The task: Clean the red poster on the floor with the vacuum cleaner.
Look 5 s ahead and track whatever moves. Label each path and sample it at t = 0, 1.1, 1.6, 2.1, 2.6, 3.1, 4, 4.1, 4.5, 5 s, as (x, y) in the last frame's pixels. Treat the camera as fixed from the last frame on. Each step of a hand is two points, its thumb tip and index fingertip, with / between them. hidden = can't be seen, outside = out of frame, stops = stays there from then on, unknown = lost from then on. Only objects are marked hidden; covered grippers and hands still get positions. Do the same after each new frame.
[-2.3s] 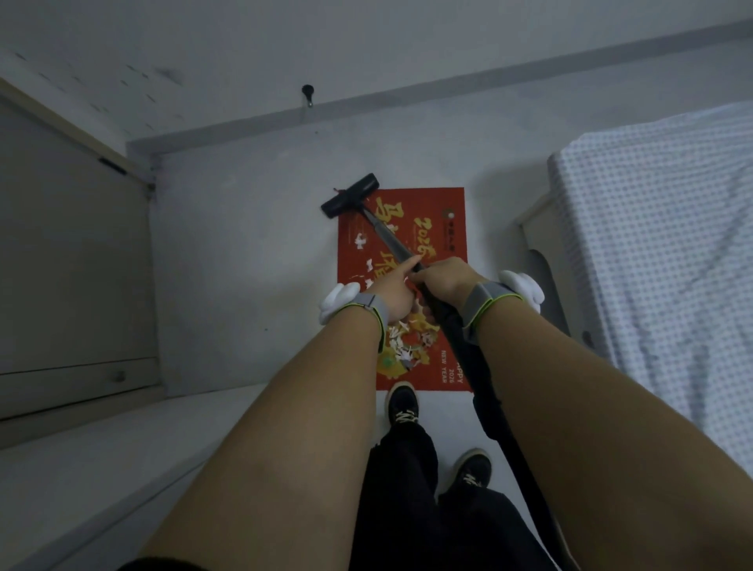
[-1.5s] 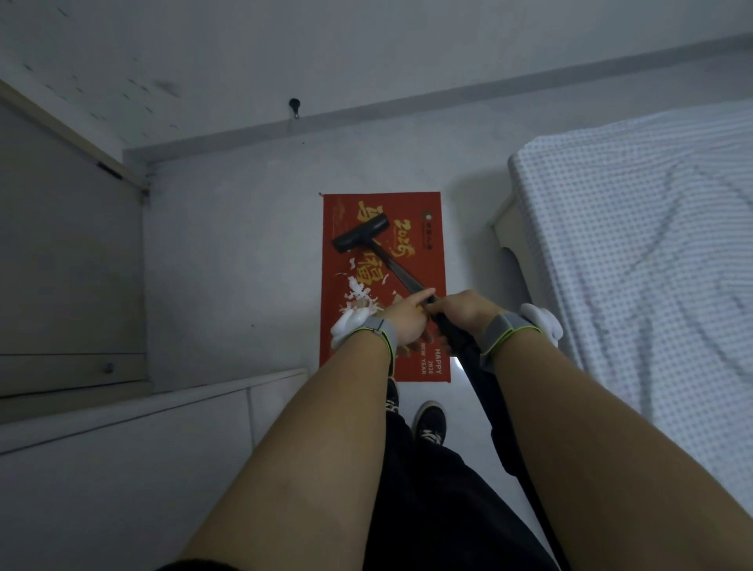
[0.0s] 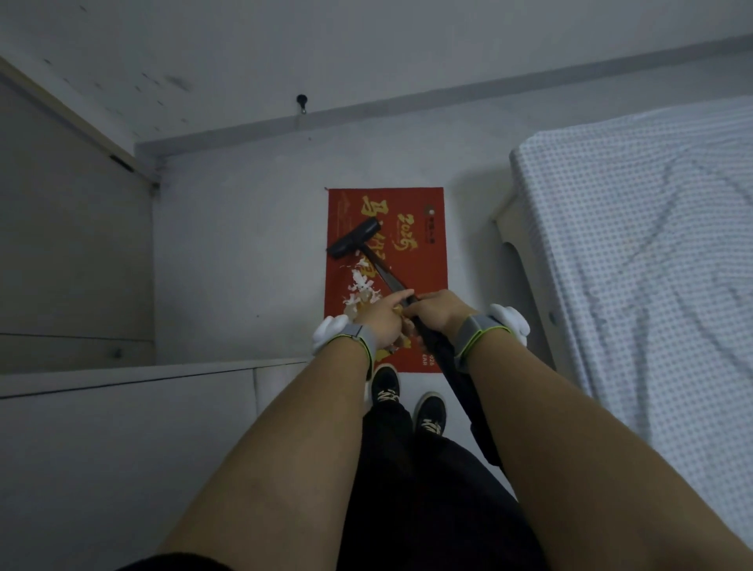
black vacuum hose with wand and floor nozzle: (402, 291) (430, 344) (467, 403) (454, 377) (417, 357) (464, 405) (469, 389) (466, 391) (457, 387) (481, 408)
left hand: (390, 320)/(411, 292) (432, 366)/(440, 348) (469, 425)/(487, 400) (447, 377)/(465, 379) (410, 366)/(425, 352) (459, 394)/(473, 398) (471, 423)/(486, 379) (462, 420)/(474, 374) (446, 416)/(456, 379) (458, 435)/(483, 391)
right hand: (407, 312)/(411, 323) (447, 361)/(442, 361) (495, 426)/(492, 445) (463, 387)/(457, 395) (424, 369)/(427, 388) (476, 412)/(473, 428) (488, 411)/(483, 426) (482, 416)/(475, 423) (474, 415)/(473, 424) (495, 444)/(493, 431)

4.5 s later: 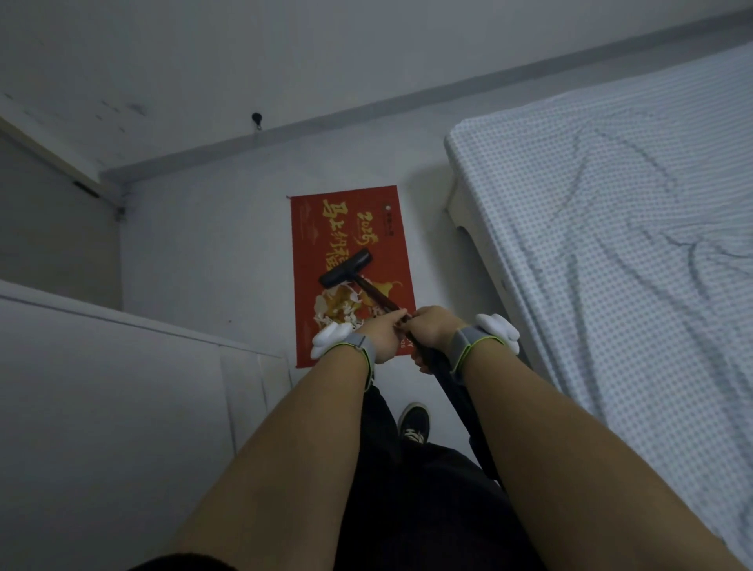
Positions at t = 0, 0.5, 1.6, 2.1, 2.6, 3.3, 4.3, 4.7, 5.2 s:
black vacuum hose with wand and floor nozzle: (394, 311) (414, 320) (401, 289) (384, 305) (421, 320) (451, 318) (414, 360) (420, 403) (430, 459)
left hand: (388, 339)/(397, 311) (398, 350)/(420, 315) (398, 315)/(396, 272) (381, 317)/(388, 296) (413, 327)/(425, 305) (436, 328)/(455, 315) (410, 373)/(416, 343) (412, 407)/(422, 382) (423, 462)/(437, 432)
right hand: (407, 326)/(410, 339) (421, 339)/(424, 336) (395, 300)/(407, 314) (396, 312)/(402, 333) (439, 319)/(446, 337) (472, 321)/(481, 338) (435, 367)/(439, 381) (442, 414)/(445, 427) (452, 482)/(455, 497)

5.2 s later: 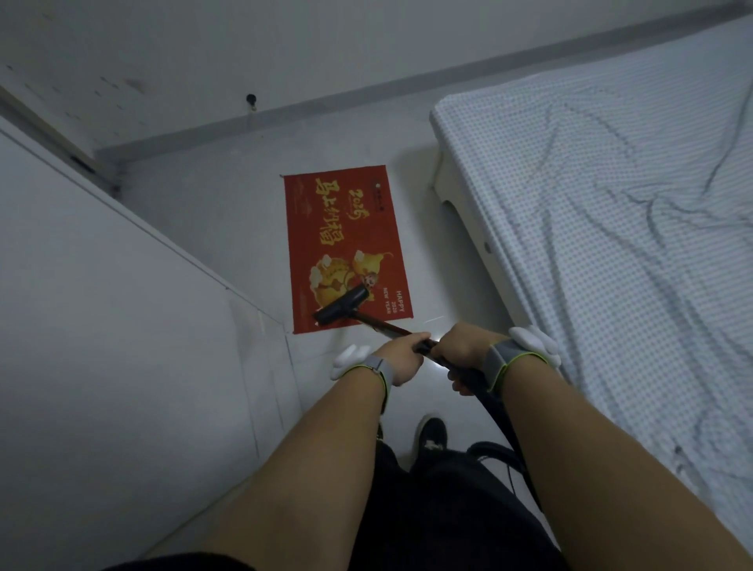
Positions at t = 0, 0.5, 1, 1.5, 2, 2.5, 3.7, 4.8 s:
black vacuum hose with wand and floor nozzle: (424, 346) (475, 370) (410, 345) (409, 364) (443, 379) (422, 355) (486, 399) (431, 281)
left hand: (418, 353)/(429, 333) (455, 363)/(472, 363) (397, 347)/(410, 335) (396, 362)/(408, 348) (424, 370)/(439, 367) (417, 371)/(419, 342) (483, 394)/(483, 384) (421, 298)/(426, 275)
right hand: (443, 356)/(445, 368) (490, 385)/(491, 388) (417, 360)/(421, 367) (417, 375)/(425, 383) (459, 391)/(457, 394) (430, 371)/(435, 379) (505, 414)/(510, 426) (437, 289)/(440, 299)

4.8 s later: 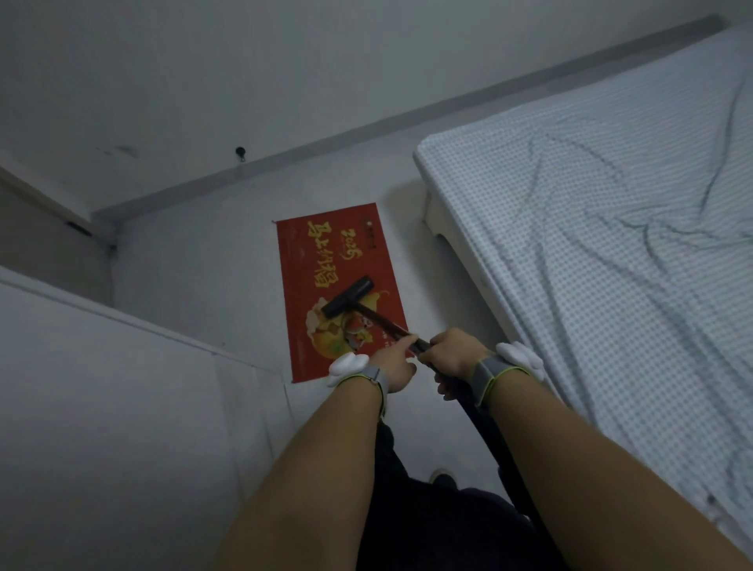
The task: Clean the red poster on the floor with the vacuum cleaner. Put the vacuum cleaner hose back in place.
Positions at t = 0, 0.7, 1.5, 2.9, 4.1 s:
black vacuum hose with wand and floor nozzle: (419, 346) (479, 387) outside outside outside
left hand: (410, 364)/(415, 335) (459, 385)/(472, 381) outside outside outside
right hand: (425, 358)/(429, 367) (494, 402)/(492, 409) outside outside outside

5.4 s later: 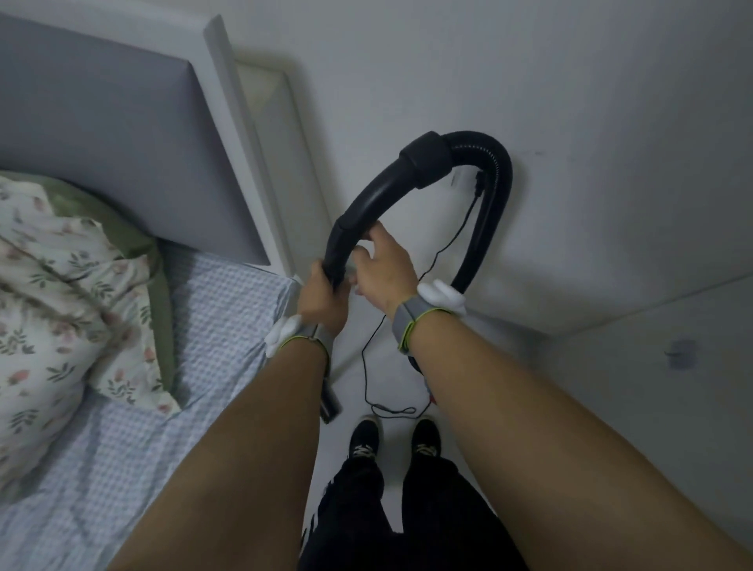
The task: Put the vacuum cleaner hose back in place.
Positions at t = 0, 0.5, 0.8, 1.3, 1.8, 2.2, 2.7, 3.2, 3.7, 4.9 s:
black vacuum hose with wand and floor nozzle: (351, 230) (311, 180) (266, 185) (289, 155) (287, 151) (292, 144) stops
left hand: (342, 276)/(331, 270) (312, 253)/(299, 242) unknown
right hand: (355, 247)/(348, 225) (280, 195)/(300, 195) (234, 206)/(261, 203) (266, 168)/(282, 173) (298, 180)/(300, 163) (334, 212)/(338, 203) (483, 313)/(477, 311) (513, 400)/(518, 398) (499, 395)/(512, 390) (509, 383)/(511, 381)

